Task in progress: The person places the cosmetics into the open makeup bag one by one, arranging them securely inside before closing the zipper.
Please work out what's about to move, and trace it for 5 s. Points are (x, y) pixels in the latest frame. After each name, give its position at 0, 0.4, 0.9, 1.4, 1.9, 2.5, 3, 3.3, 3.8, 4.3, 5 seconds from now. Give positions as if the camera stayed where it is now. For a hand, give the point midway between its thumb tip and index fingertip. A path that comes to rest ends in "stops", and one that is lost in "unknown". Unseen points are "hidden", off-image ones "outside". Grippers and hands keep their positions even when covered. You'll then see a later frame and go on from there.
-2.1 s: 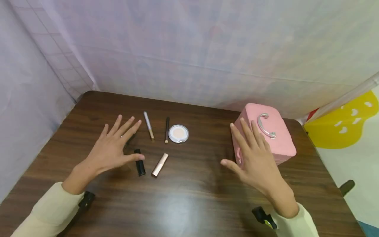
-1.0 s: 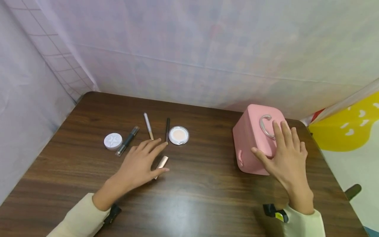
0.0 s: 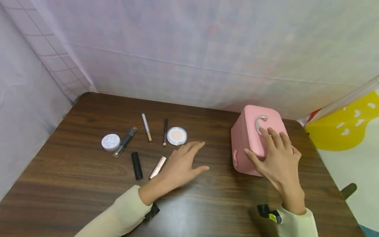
pink makeup bag: (256, 140) (252, 140) (241, 139) (230, 140) (225, 139) (226, 140) (226, 140) (225, 140) (225, 140) (234, 143) (239, 145)
left hand: (211, 153) (226, 156) (225, 156) (217, 154) stops
right hand: (256, 139) (252, 140) (240, 141) (228, 142) (220, 142) (221, 142) (222, 142) (227, 141) (243, 137) (275, 133) unknown

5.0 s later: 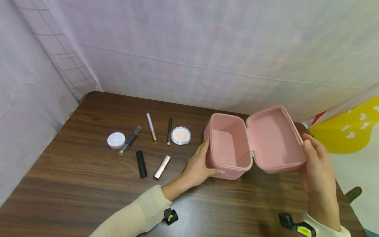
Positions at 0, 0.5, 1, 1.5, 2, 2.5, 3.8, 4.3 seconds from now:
left hand: (221, 151) (221, 152) (221, 152) (221, 152) (220, 152) (208, 151) (124, 135) (125, 138)

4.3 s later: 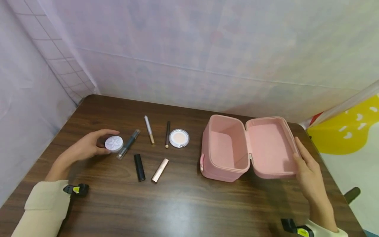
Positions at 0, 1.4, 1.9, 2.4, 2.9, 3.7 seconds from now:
small round white jar: (114, 144) (113, 144) (114, 142) (116, 139) (124, 135) (152, 126)
left hand: (122, 141) (122, 142) (123, 140) (125, 138) (132, 134) (158, 126)

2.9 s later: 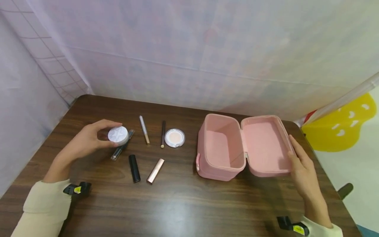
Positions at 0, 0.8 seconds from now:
small round white jar: (118, 136) (146, 126)
left hand: (127, 134) (153, 126)

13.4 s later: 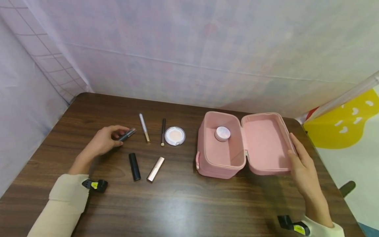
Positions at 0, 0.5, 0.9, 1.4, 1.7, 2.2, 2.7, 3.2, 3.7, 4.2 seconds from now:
dark makeup stick with clear end caps: (123, 138) (123, 138) (123, 138) (123, 138) (123, 138) (123, 138) (122, 137) (122, 136) (126, 134) (132, 131)
left hand: (133, 136) (132, 137) (132, 137) (132, 137) (132, 137) (131, 137) (131, 136) (131, 135) (134, 134) (141, 132)

